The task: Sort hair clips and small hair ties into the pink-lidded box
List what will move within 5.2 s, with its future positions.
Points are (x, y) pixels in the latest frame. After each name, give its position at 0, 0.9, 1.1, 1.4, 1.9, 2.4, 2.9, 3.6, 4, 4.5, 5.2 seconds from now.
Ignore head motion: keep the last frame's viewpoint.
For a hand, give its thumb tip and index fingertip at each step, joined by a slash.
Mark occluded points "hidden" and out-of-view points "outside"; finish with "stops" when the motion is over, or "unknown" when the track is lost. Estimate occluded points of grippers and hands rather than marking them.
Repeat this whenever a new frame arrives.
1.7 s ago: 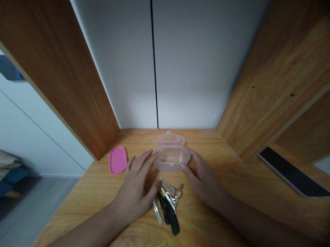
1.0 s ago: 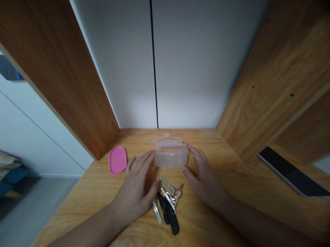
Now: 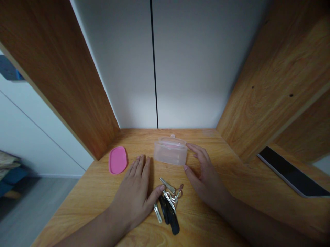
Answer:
black snap hair clip: (173, 220) (173, 220) (173, 220) (173, 220) (173, 220) (173, 220) (173, 220) (174, 219) (177, 217) (174, 221) (177, 201)
rose-gold looped hair clip: (177, 195) (177, 195) (177, 195) (177, 195) (177, 195) (177, 195) (177, 195) (177, 195) (176, 194) (177, 197) (177, 205)
silver alligator hair clip: (169, 200) (169, 200) (169, 200) (169, 200) (169, 200) (169, 200) (169, 200) (174, 206) hidden hidden hidden
left hand: (161, 187)/(151, 159) (158, 183)/(161, 171) (158, 185)/(165, 175) (150, 192)/(167, 182) (167, 208)/(182, 191) (169, 207)/(182, 195) (168, 205)/(181, 196) (170, 226)/(184, 203) (171, 213)/(183, 202) (172, 210)/(184, 208) (169, 204)/(175, 197)
right hand: (188, 165)/(187, 146) (189, 165)/(187, 148) (189, 166)/(186, 151) (189, 167)/(185, 154) (189, 178)/(181, 170) (184, 172)/(174, 160) (184, 167)/(183, 156) (191, 165)/(186, 154) (190, 167)/(187, 154) (192, 171)/(189, 159) (183, 218)/(173, 200)

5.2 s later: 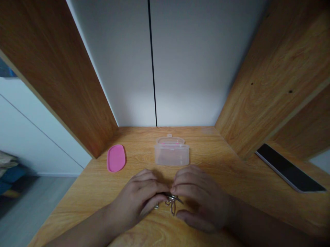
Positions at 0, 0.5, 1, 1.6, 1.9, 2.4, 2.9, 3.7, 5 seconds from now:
black snap hair clip: hidden hidden hidden (146, 167) (154, 171) (159, 181) (160, 192) (171, 185) (156, 173)
black snap hair clip: (174, 198) (168, 187) (173, 183) (169, 182) (172, 188) (179, 185) (177, 171) (178, 165) (175, 171)
left hand: (167, 200)/(172, 194) (164, 192)/(171, 186) (150, 174)/(157, 170) (148, 174)/(150, 155) (151, 177)/(156, 157) (153, 180)/(165, 180) (154, 182)/(168, 181) (166, 206)/(179, 201) (162, 192)/(172, 191)
right hand: (180, 215)/(170, 196) (178, 191)/(171, 189) (184, 183)/(176, 180) (176, 186)/(170, 179) (177, 191)/(177, 190) (181, 191)/(175, 185) (177, 186)/(170, 171) (177, 187)/(172, 175) (179, 184)/(169, 187)

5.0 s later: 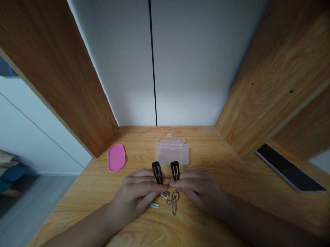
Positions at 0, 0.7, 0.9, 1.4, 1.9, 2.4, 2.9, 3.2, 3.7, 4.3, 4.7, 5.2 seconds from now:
black snap hair clip: (157, 172) (158, 169) (160, 168) (162, 161) (153, 163) (161, 170) (163, 175) (168, 191) (174, 183) (168, 178) (171, 179) (170, 184)
black snap hair clip: (175, 171) (174, 168) (175, 166) (175, 160) (184, 163) (172, 164) (171, 175) (170, 191) (178, 172) (176, 176) (174, 177) (175, 185)
left hand: (163, 191)/(172, 190) (150, 178)/(149, 187) (151, 179)/(150, 187) (154, 180)/(165, 175) (157, 181)/(161, 181) (154, 181)/(158, 184) (157, 182)/(162, 167) (156, 183)/(166, 183) (158, 184)/(166, 172) (158, 183)/(165, 166) (158, 182)/(164, 167) (159, 186)/(166, 172)
right hand: (180, 184)/(170, 186) (181, 175)/(177, 173) (186, 175)/(178, 177) (182, 180)/(171, 172) (179, 182)/(172, 177) (183, 182)/(175, 181) (182, 182)/(172, 173) (179, 190)/(168, 182) (182, 174)/(174, 167) (182, 176)/(173, 173) (183, 181)/(168, 173) (181, 200)/(169, 171)

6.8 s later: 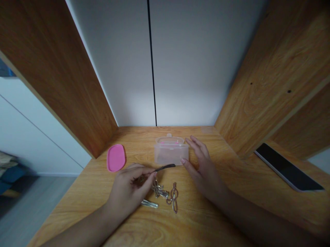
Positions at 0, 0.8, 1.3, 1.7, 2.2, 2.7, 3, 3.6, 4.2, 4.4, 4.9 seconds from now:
clear plastic box with hinged lid: (172, 152) (165, 157) (167, 154) stops
black snap hair clip: (164, 167) (160, 165) (164, 159) stops
black snap hair clip: (167, 167) (162, 165) (166, 159) stops
rose-gold looped hair clip: (174, 197) (174, 197) (174, 197) (174, 197) (173, 200) (172, 200) (170, 204) (172, 199) (170, 183) (173, 184) (170, 183)
rose-gold bow hair clip: (156, 187) (156, 187) (156, 187) (156, 187) (159, 189) (160, 190) (163, 192) (162, 181) (162, 184) stops
left hand: (155, 175)/(157, 176) (150, 165)/(153, 164) (151, 168)/(156, 159) (149, 169)/(153, 161) (153, 193)/(166, 190) (155, 196)/(165, 195) (157, 194)/(165, 195) (152, 186)/(166, 190) (156, 188)/(167, 189) (157, 191)/(166, 174) (158, 188)/(167, 174)
right hand: (184, 158)/(186, 141) (181, 170)/(176, 167) (182, 167)/(178, 160) (184, 165)/(181, 157) (179, 199)/(172, 198) (184, 200)/(170, 194) (183, 205)/(170, 202) (180, 197)/(169, 194) (173, 191)/(170, 190) (173, 191)/(173, 189) (176, 189)/(172, 190)

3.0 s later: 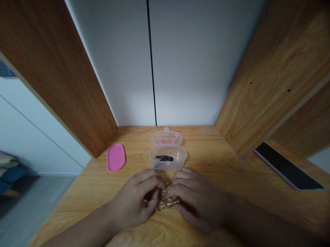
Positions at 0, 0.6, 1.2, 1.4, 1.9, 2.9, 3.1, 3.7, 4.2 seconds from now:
rose-gold looped hair clip: (170, 203) (172, 198) (170, 182) (172, 184) (170, 182) (174, 175) (175, 169) stops
rose-gold bow hair clip: (162, 191) (162, 180) (162, 183) (162, 184) (163, 183) (158, 172) (158, 169) (159, 170) (161, 172)
left hand: (156, 194)/(165, 194) (152, 185)/(166, 189) (155, 188)/(167, 189) (157, 190)/(165, 174) (157, 188)/(167, 173) (151, 180)/(158, 182) (157, 184)/(163, 177) (161, 189)/(164, 183) (161, 190)/(163, 186)
right hand: (182, 204)/(170, 202) (179, 196)/(169, 194) (173, 190)/(169, 189) (172, 190)/(173, 189) (176, 188)/(172, 189) (180, 181)/(169, 185) (178, 186)/(171, 177) (175, 189)/(173, 183) (175, 188)/(173, 182)

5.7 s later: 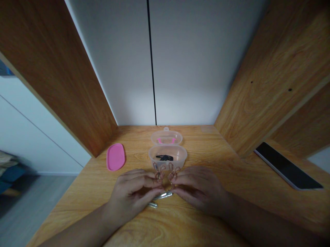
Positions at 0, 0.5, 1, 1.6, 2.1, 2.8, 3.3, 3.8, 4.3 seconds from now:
rose-gold looped hair clip: (173, 174) (172, 174) (172, 174) (173, 174) (171, 176) (180, 173) (179, 171) (179, 170) (184, 171)
rose-gold bow hair clip: (159, 173) (160, 174) (160, 174) (160, 173) (162, 174) (153, 169) (154, 166) stops
left hand: (162, 191)/(164, 188) (162, 192)/(164, 188) (162, 191)/(164, 187) (161, 188)/(164, 185) (155, 181)/(163, 179) (152, 175)/(148, 174) (152, 180)/(153, 181) (155, 185)/(161, 181) (155, 186)/(159, 181)
right hand: (174, 190)/(172, 184) (173, 192)/(172, 185) (174, 189)/(172, 184) (175, 188)/(172, 184) (179, 186)/(173, 184) (181, 179)/(186, 180) (186, 182)/(176, 186) (179, 187)/(172, 180) (177, 190)/(177, 181)

